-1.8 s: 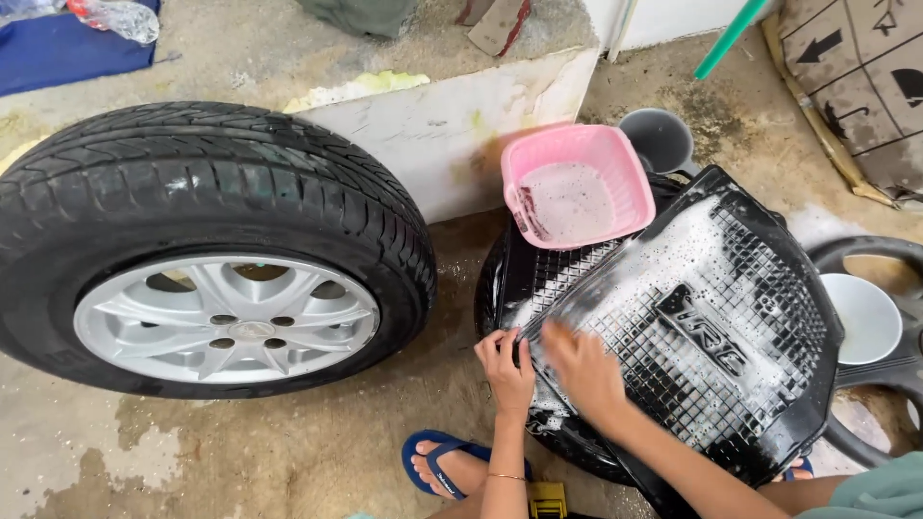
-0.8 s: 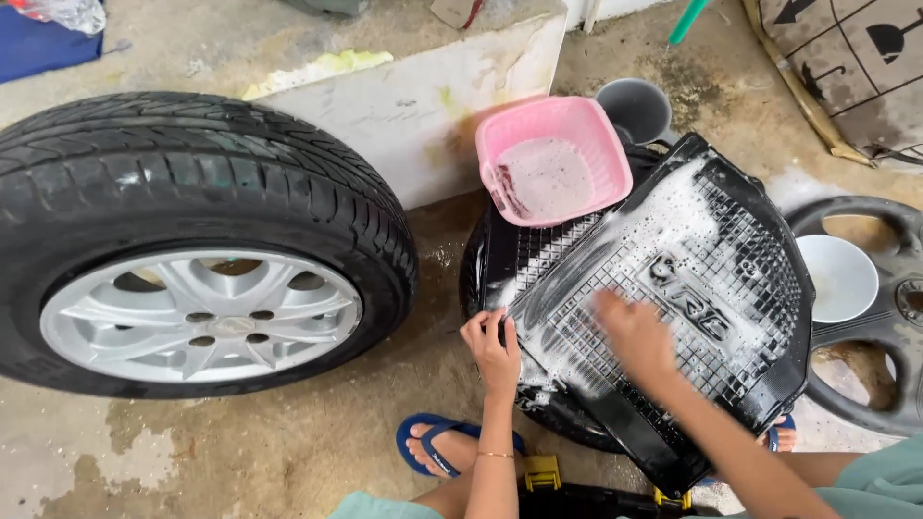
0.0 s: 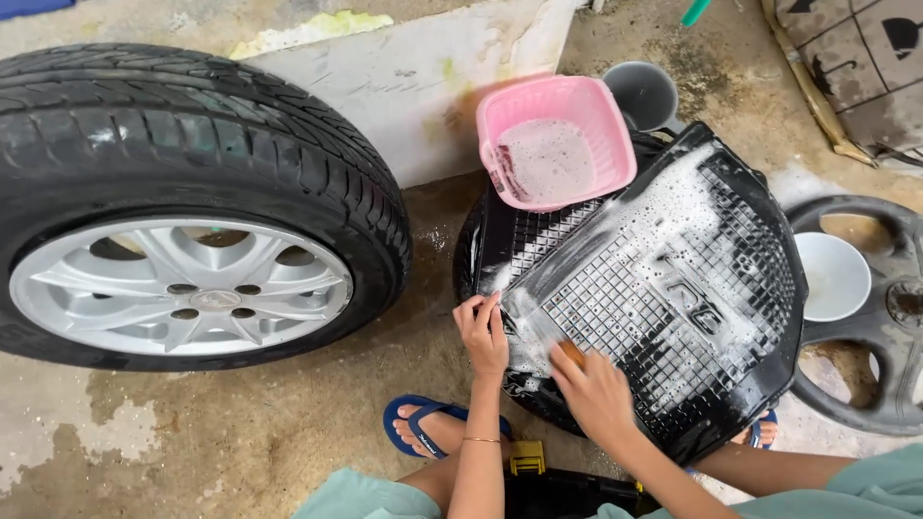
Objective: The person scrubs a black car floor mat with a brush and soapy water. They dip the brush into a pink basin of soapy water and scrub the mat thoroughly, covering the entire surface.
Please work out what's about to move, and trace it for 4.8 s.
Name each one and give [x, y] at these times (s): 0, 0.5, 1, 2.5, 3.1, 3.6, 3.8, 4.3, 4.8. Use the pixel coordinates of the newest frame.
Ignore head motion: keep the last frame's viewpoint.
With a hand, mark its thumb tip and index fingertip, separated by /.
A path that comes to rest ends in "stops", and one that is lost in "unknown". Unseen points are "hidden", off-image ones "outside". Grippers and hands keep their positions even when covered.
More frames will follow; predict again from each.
wooden scrub brush: [573, 356] [558, 272] [623, 263] [554, 275] [552, 267] [532, 266] [533, 261] [546, 286] [534, 274]
right hand: [559, 370]/[554, 346] [544, 282]/[552, 266] [606, 267]/[621, 251] [564, 285]/[542, 260] [564, 264]/[550, 263] [537, 285]/[520, 253] [538, 289]/[519, 261] [560, 316]/[529, 288] [550, 292]/[526, 257]

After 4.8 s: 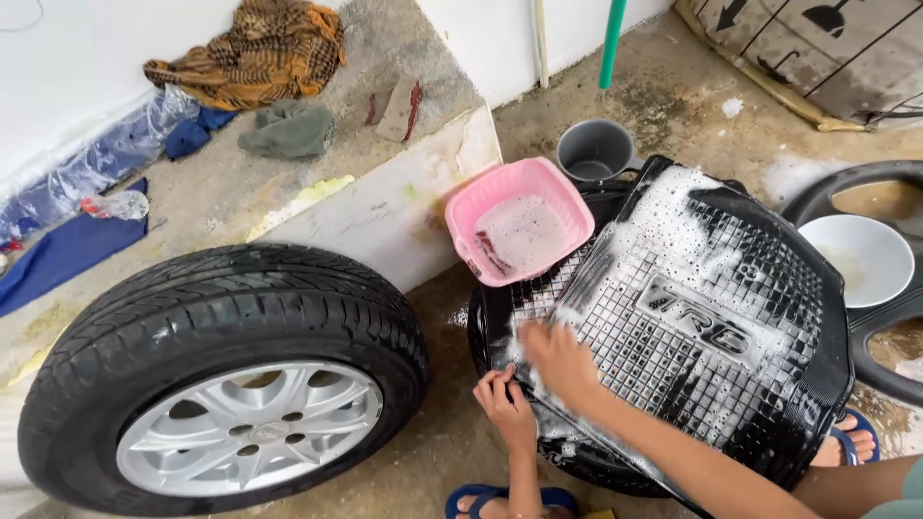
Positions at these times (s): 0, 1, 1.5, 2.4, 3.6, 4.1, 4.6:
wooden scrub brush: [538, 336] [576, 286] [592, 318] [624, 371] [599, 269] [596, 268] [572, 298]
left hand: [507, 381]/[514, 370] [502, 382]/[515, 373] [520, 377]/[519, 376] [520, 365]/[515, 360] [508, 379]/[510, 367] [508, 378]/[506, 371] [501, 386]/[496, 373]
right hand: [558, 349]/[526, 322] [580, 290]/[579, 285] [611, 334]/[598, 298] [600, 373]/[611, 366] [594, 278]/[592, 260] [587, 277]/[592, 266] [554, 314]/[560, 310]

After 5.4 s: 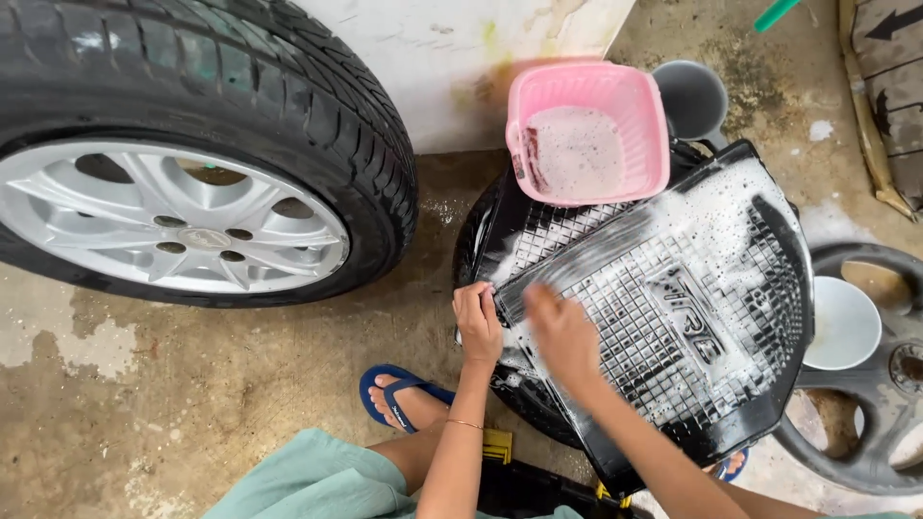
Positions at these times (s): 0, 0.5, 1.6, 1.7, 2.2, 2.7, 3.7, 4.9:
wooden scrub brush: [542, 300] [567, 313] [701, 342] [690, 362] [621, 351] [571, 294] [597, 303] [663, 367]
left hand: [485, 290]/[492, 289] [486, 292]/[492, 289] [513, 290]/[517, 283] [509, 280]/[514, 276] [609, 324]/[566, 309] [588, 307]/[564, 275] [628, 321]/[615, 304] [694, 387]/[677, 350]
right hand: [541, 309]/[533, 293] [557, 323]/[555, 313] [689, 346]/[708, 331] [676, 357]/[694, 342] [597, 365]/[636, 336] [692, 298]/[710, 280] [690, 316]/[710, 286] [711, 312]/[713, 290]

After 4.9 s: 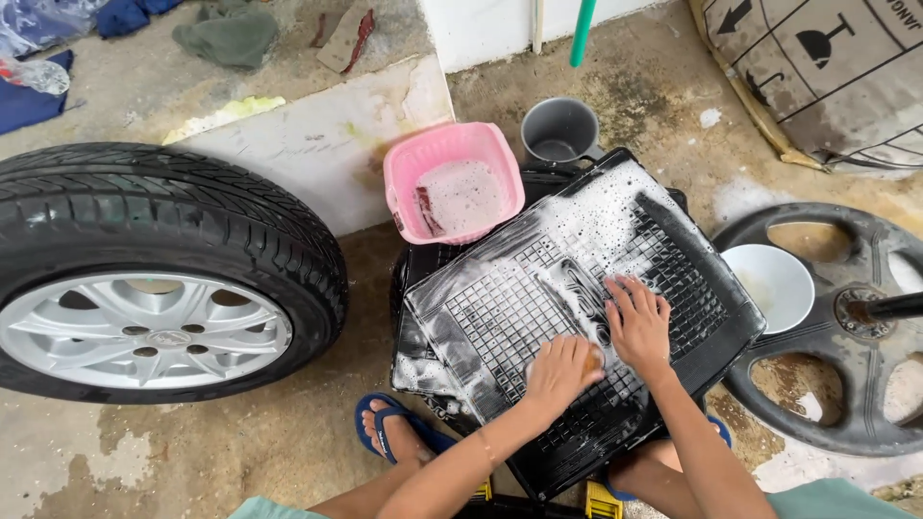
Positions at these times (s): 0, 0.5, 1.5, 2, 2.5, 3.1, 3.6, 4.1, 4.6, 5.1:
wooden scrub brush: [574, 363] [593, 402] [589, 419] [559, 415] [548, 412] [474, 308] [476, 294] [482, 279] [515, 292] [540, 316]
left hand: [604, 375]/[583, 344] [620, 423]/[598, 388] [616, 440]/[599, 403] [586, 440]/[572, 414] [579, 425]/[562, 432] [495, 303]/[472, 298] [504, 293]/[470, 282] [511, 276]/[477, 271] [542, 291]/[513, 282] [568, 315]/[537, 303]

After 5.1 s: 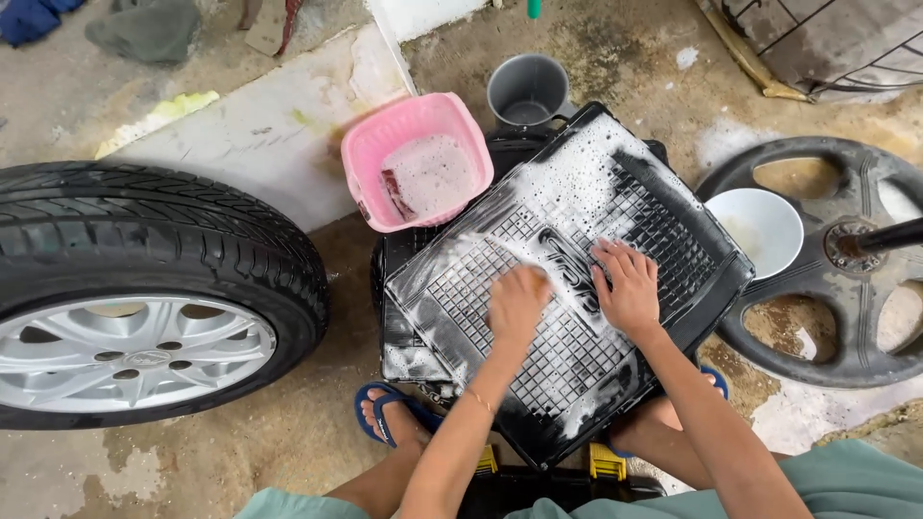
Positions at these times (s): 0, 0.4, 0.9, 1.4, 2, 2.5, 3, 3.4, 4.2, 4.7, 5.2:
wooden scrub brush: [525, 287] [513, 275] [513, 282] [540, 300] [583, 375] [560, 338] [558, 350] [556, 331] [483, 252] [486, 258] [476, 254]
left hand: [554, 283]/[521, 275] [543, 272]/[508, 263] [533, 278]/[509, 268] [561, 303]/[540, 289] [623, 388]/[604, 351] [606, 348]/[574, 321] [596, 364]/[575, 330] [581, 334]/[559, 311] [511, 250]/[475, 246] [509, 261]/[480, 252] [498, 258]/[463, 247]

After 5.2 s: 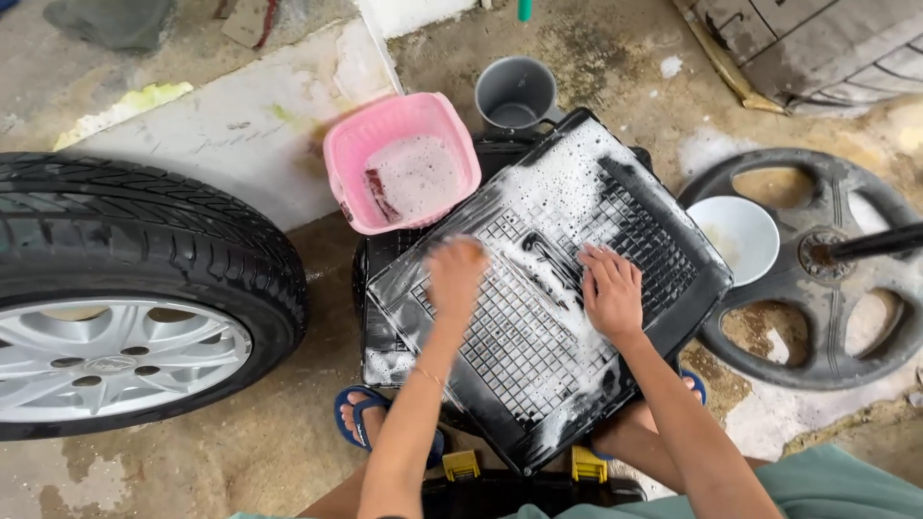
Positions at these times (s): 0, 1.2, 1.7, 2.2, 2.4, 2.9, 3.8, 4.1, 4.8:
wooden scrub brush: [461, 259] [552, 320] [552, 335] [482, 301] [547, 375] [551, 387] [493, 280] [453, 263] [539, 333]
left hand: [484, 264]/[449, 252] [581, 321]/[554, 309] [594, 343]/[559, 332] [508, 291]/[484, 285] [582, 393]/[555, 356] [592, 405]/[562, 383] [517, 282]/[494, 277] [486, 258]/[448, 245] [578, 343]/[546, 310]
right hand: [587, 272]/[579, 258] [628, 258]/[634, 254] stops

